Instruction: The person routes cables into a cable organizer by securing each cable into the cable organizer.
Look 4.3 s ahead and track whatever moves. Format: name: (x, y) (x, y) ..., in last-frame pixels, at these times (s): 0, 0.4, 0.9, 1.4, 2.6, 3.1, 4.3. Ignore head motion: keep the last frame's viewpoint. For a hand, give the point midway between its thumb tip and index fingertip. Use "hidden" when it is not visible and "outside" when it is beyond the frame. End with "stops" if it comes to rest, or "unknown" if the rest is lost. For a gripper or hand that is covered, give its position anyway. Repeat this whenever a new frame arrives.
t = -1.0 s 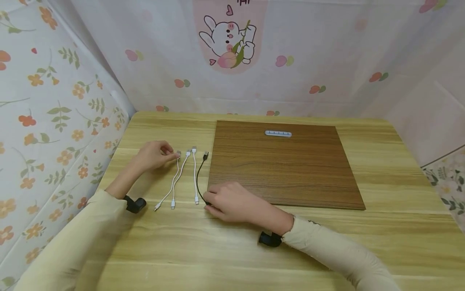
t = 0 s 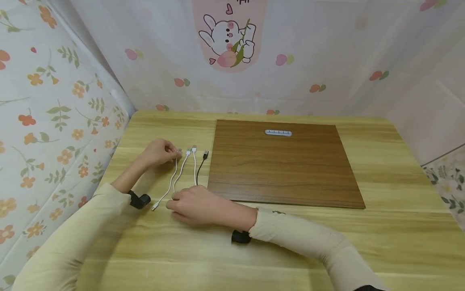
white USB cable: (171, 180) (171, 178) (171, 176) (171, 176) (180, 172) (191, 169) (226, 158)
left hand: (179, 156) (178, 154) (178, 152) (177, 152) (182, 150) (191, 145) (225, 135)
right hand: (176, 212) (165, 209) (160, 207) (160, 209) (177, 202) (194, 194) (231, 186)

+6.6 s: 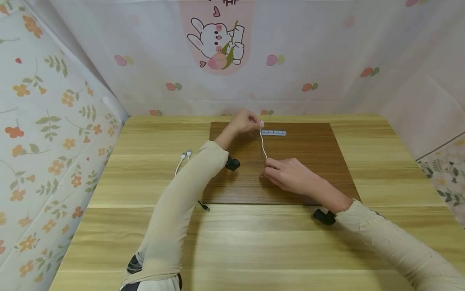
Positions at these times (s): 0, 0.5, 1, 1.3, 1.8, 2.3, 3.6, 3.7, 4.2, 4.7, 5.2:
left hand: (264, 126) (266, 123) (267, 124) (267, 125) (268, 126) (267, 127) (254, 126) (253, 126) (245, 129) (229, 132) (215, 135)
right hand: (268, 177) (269, 171) (267, 170) (267, 170) (266, 172) (267, 174) (259, 171) (258, 172) (250, 172) (239, 174) (227, 180)

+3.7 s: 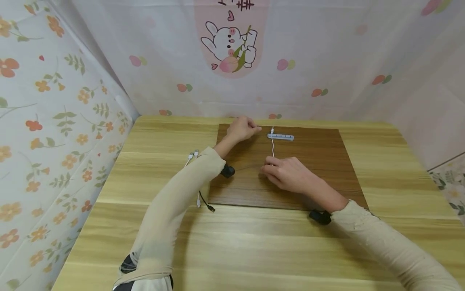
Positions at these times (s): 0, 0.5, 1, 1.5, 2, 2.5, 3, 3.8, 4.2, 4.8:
white USB cable: (187, 164) (187, 164) (187, 164) (187, 164) (187, 164) (170, 180) (171, 180) (169, 182) stops
left hand: (262, 129) (254, 132) (238, 134) (223, 137) (200, 141) (190, 148) (190, 154) stops
right hand: (266, 175) (257, 175) (247, 176) (235, 181) (220, 188) (209, 194) (200, 201) (193, 204) (190, 205) (176, 208)

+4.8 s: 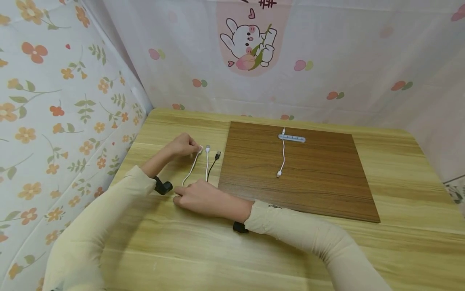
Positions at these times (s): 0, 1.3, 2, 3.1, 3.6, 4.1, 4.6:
white USB cable: (190, 174) (194, 173) (202, 173) (227, 167) (240, 163) (256, 160) (269, 156)
left hand: (200, 151) (200, 150) (203, 148) (224, 143) (234, 143) (245, 140) (253, 136)
right hand: (186, 202) (184, 199) (190, 195) (218, 188) (227, 187) (241, 185) (251, 181)

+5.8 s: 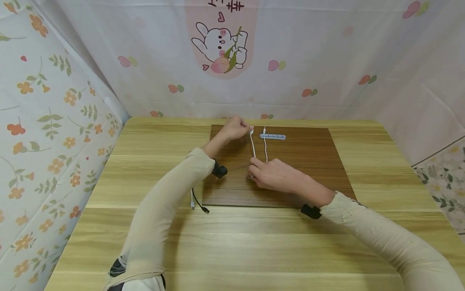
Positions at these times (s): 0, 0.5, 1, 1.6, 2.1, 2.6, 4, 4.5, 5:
white USB cable: (254, 153) (261, 151) (266, 148) (270, 147) stops
left hand: (250, 130) (259, 128) (267, 124) (269, 126) (270, 128) (270, 128) (272, 131) (270, 128) (268, 127)
right hand: (256, 176) (261, 174) (265, 169) (270, 167) (271, 165) (272, 166) (272, 170) stops

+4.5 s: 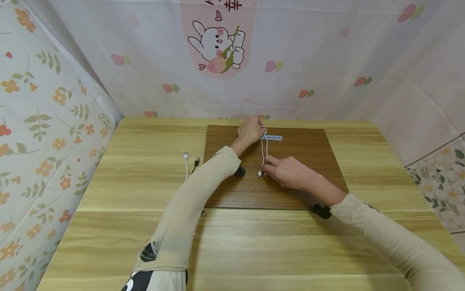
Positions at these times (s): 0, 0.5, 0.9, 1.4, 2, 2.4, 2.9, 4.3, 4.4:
white USB cable: (187, 176) (187, 176) (187, 176) (187, 176) (187, 176) (187, 176) (187, 176) (168, 190) (167, 189)
left hand: (267, 128) (265, 127) (255, 126) (243, 128) (228, 130) (213, 132) (198, 141) (185, 159) (185, 159)
right hand: (267, 173) (266, 171) (261, 171) (254, 171) (245, 173) (235, 177) (221, 184) (191, 204) (190, 204)

